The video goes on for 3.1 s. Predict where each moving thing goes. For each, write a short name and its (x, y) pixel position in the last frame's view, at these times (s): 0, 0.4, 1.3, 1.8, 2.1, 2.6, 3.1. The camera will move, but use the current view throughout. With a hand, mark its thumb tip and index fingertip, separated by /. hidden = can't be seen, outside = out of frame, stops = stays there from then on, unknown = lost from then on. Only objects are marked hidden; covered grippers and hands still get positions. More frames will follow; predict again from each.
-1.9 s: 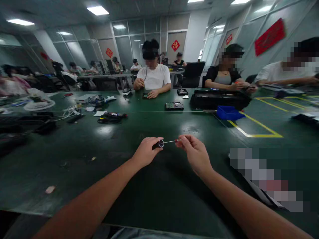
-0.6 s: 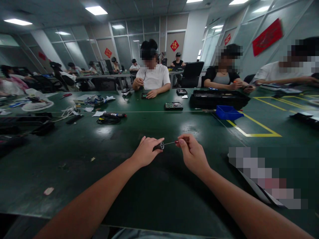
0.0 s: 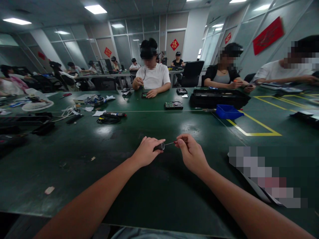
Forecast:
black-handled tool with silver rim: (159, 146) (158, 146) (158, 146) (158, 147) (156, 141) (156, 148) (153, 146)
left hand: (162, 150)/(165, 140) (161, 150)/(164, 140) (160, 149)/(164, 141) (160, 150)/(164, 142) (159, 144)/(160, 136) (162, 149)/(164, 149) (162, 148)/(162, 146)

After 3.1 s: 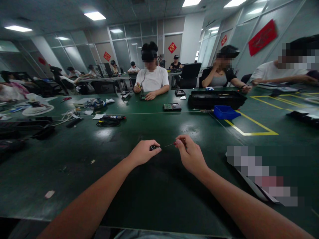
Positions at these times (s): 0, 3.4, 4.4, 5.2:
black-handled tool with silver rim: hidden (33, 142) (155, 149) (154, 143)
small round black end cap: hidden hidden (156, 149) (157, 142)
left hand: (161, 149)/(161, 148) (32, 139)/(33, 136) (159, 152)/(165, 144) (157, 147)/(159, 139)

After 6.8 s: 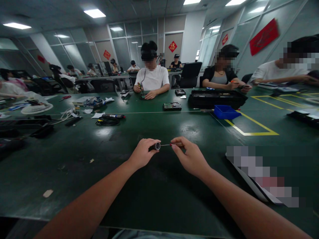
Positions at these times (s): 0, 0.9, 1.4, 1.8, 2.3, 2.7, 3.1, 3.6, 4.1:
small red-handled screwdriver: (170, 144) (172, 142) (173, 139) (175, 140) (174, 141) (173, 143) (174, 141) stops
small round black end cap: (158, 146) (159, 147) (159, 142) (161, 145) (160, 145) (160, 146) (160, 145) (162, 146) (164, 151)
right hand: (172, 146)/(170, 142) (176, 141)/(175, 139) (181, 134)/(177, 137) (182, 133)/(180, 137) (180, 135)/(177, 138) (176, 140)/(174, 140) (178, 136)/(176, 138) (184, 132)/(181, 137) (180, 136)/(178, 139)

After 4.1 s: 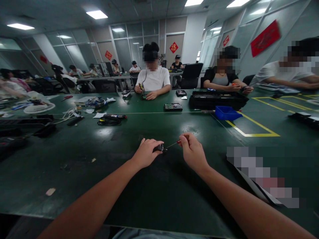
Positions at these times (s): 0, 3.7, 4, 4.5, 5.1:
small red-handled screwdriver: (177, 143) (175, 143) (175, 143) (175, 143) (173, 149)
black-handled tool with silver rim: hidden (71, 134) (110, 128) (151, 145) (154, 145)
left hand: (161, 152)/(164, 144) (72, 130)/(70, 125) (111, 125)/(114, 117) (154, 144)/(160, 136) (156, 149)/(160, 138)
right hand: (181, 136)/(179, 140) (178, 137)/(176, 141) (179, 137)/(176, 141) (179, 137)/(176, 141) (174, 142)/(173, 145)

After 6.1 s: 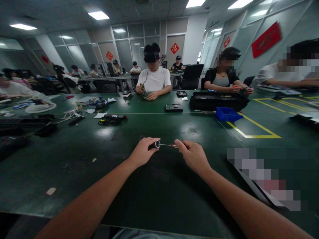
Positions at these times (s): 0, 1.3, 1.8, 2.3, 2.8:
small red-handled screwdriver: (171, 145) (174, 143) (177, 143) (179, 140) (179, 140)
small round black end cap: (158, 144) (161, 148) (176, 161) stops
left hand: (157, 149)/(161, 139) (159, 152)/(164, 144) (159, 151)/(164, 143) (158, 147)/(161, 137) (174, 162)/(177, 154)
right hand: (175, 140)/(181, 153) (177, 140)/(176, 140) (184, 134)/(183, 138) stops

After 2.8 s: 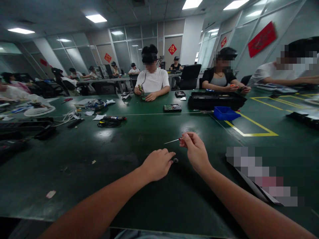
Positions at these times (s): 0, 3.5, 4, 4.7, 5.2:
black-handled tool with silver rim: hidden hidden hidden (53, 135) (130, 134)
right hand: (184, 134)/(181, 136) (177, 137)/(176, 142) stops

